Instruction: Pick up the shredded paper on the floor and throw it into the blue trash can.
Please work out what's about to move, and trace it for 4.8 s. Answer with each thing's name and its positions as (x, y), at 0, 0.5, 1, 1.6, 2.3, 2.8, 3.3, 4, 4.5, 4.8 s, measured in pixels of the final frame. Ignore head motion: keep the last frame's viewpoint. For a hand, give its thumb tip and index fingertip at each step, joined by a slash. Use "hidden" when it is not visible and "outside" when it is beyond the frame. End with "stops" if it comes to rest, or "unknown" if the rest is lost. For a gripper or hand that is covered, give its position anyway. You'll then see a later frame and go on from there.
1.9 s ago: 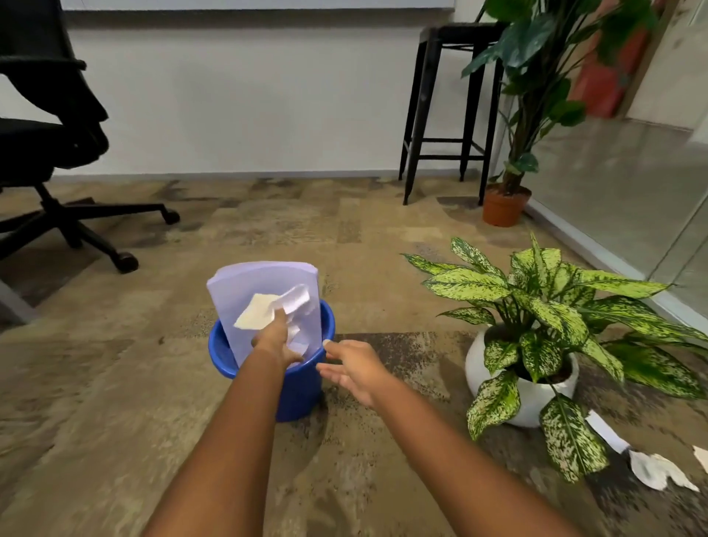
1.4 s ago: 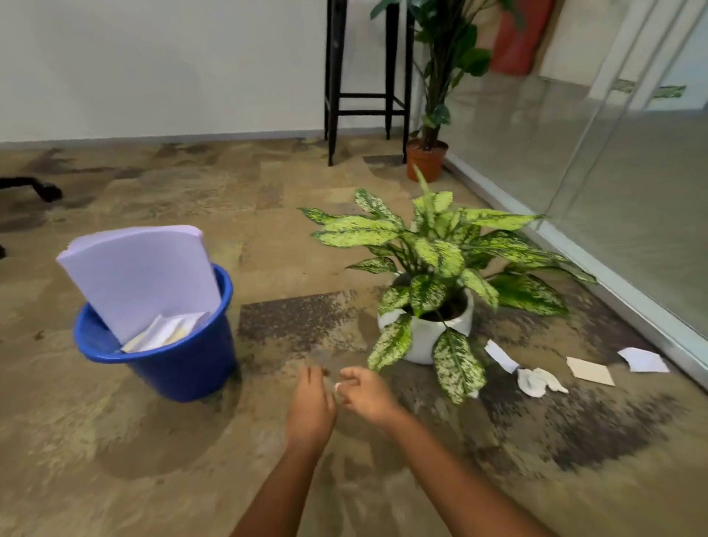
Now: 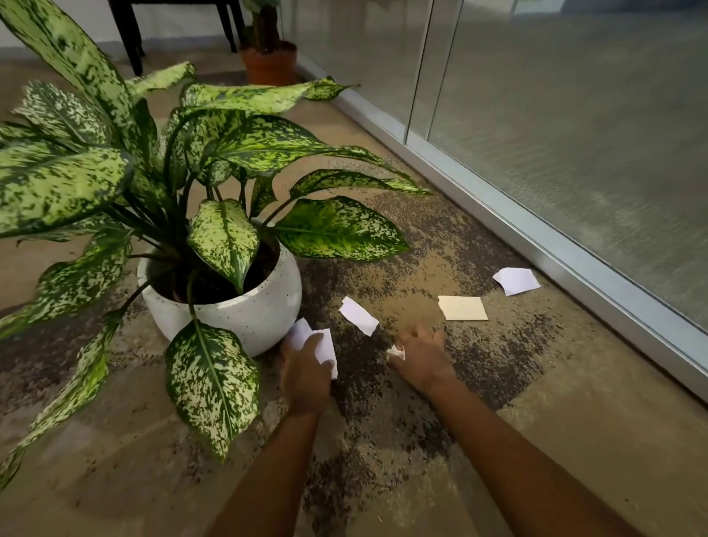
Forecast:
notched white paper scrap: (315, 343) (320, 347) (319, 344) (326, 337) (353, 349) (354, 348) (348, 347) (328, 424) (188, 512) outside
crumpled white tissue: (396, 352) (367, 349) (373, 352) (385, 347) hidden hidden hidden (384, 524) outside outside
white paper strip: (358, 316) (354, 314) (355, 320) (377, 322) (461, 302) (461, 296) (464, 350) (384, 424) (208, 519) outside
beige paper piece: (462, 308) (462, 308) (462, 308) (462, 308) (447, 305) (452, 311) (458, 374) (359, 438) (193, 486) (18, 536)
left hand: (328, 356)/(316, 328) (325, 361)/(313, 334) (348, 356)/(315, 324) (320, 356)/(322, 321) (362, 374)/(357, 344) (358, 366)/(355, 335) (343, 363)/(349, 348) (335, 450)/(363, 449) outside outside
right hand: (388, 353)/(397, 337) (349, 327)/(369, 304) (356, 332)/(370, 305) (376, 329)/(379, 331) (446, 307)/(474, 297) (458, 309)/(472, 290) (460, 360)/(473, 349) (366, 444)/(375, 406) (224, 516)/(247, 454) outside/(60, 503)

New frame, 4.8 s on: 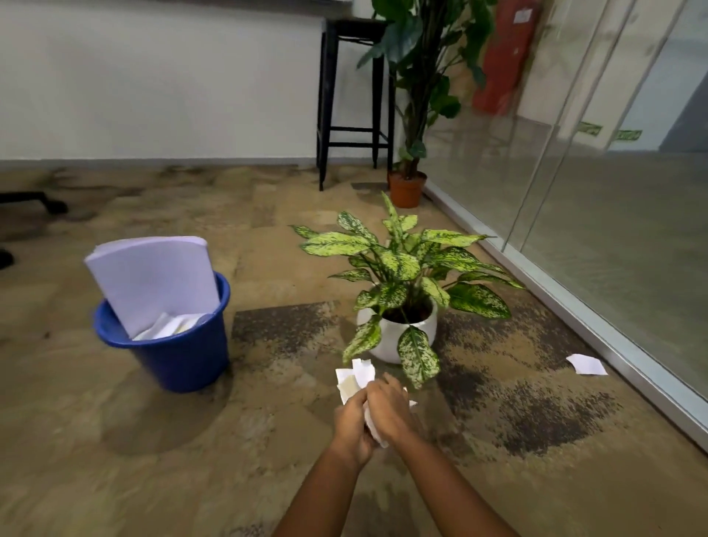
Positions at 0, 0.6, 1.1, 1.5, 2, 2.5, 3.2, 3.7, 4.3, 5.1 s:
beige paper piece: (350, 389) (182, 343) hidden hidden hidden hidden hidden hidden hidden hidden
angular white paper scrap: (586, 364) (586, 364) (586, 364) (586, 364) (586, 364) (586, 364) (586, 364) (586, 363) (590, 371) (516, 443)
left hand: (374, 396)/(385, 390) (217, 344)/(218, 343) (150, 275)/(172, 281) (189, 323)/(204, 318) (359, 391)/(362, 382) (468, 409)/(454, 388) (508, 392)/(496, 370) (504, 400)/(491, 375) (503, 399)/(491, 378) (493, 405)/(503, 424)
right hand: (373, 386)/(369, 379) (234, 330)/(223, 343) (194, 270)/(183, 284) (221, 312)/(223, 322) (358, 386)/(356, 384) (497, 410)/(498, 399) (568, 393)/(572, 385) (574, 368)/(579, 354) (594, 376)/(591, 381) (522, 451)/(522, 434)

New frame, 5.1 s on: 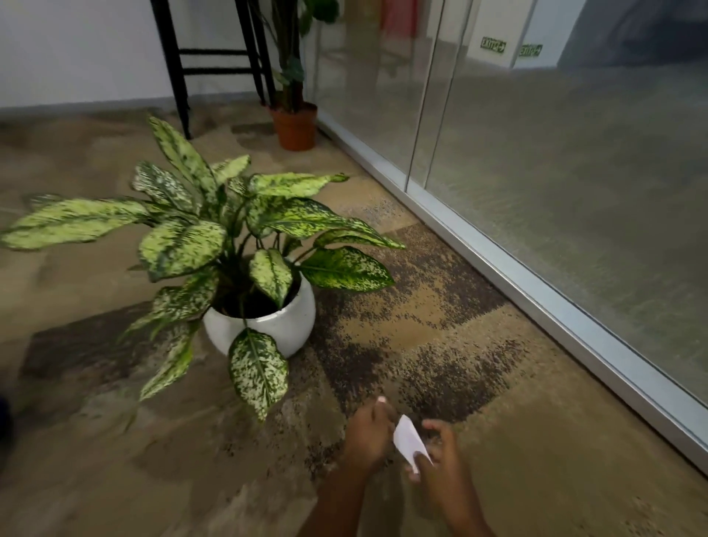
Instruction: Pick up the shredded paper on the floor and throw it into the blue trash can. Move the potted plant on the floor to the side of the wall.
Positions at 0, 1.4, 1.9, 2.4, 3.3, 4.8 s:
angular white paper scrap: (410, 442) outside outside hidden hidden hidden
left hand: (381, 401)/(396, 420) outside outside outside outside unknown
right hand: (416, 453)/(414, 433) outside outside (15, 499)/outside outside/(122, 442) unknown

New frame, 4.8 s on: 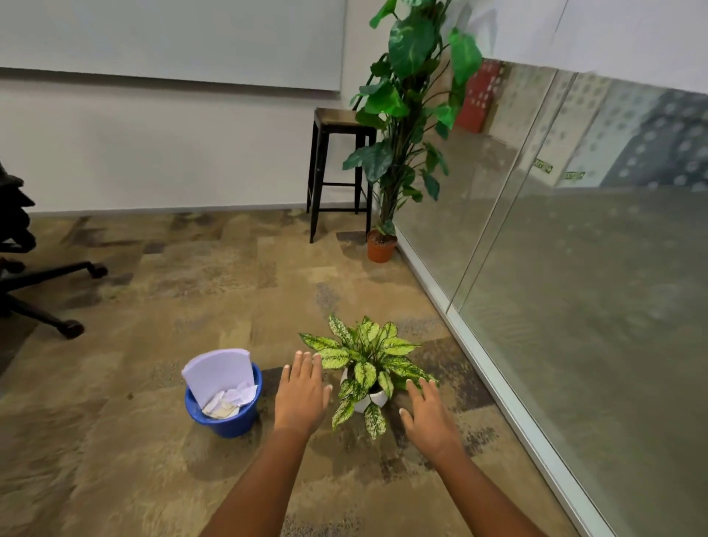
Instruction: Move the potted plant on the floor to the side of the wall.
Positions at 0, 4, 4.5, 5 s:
variegated plant in white pot: (365, 371) hidden hidden (506, 345)

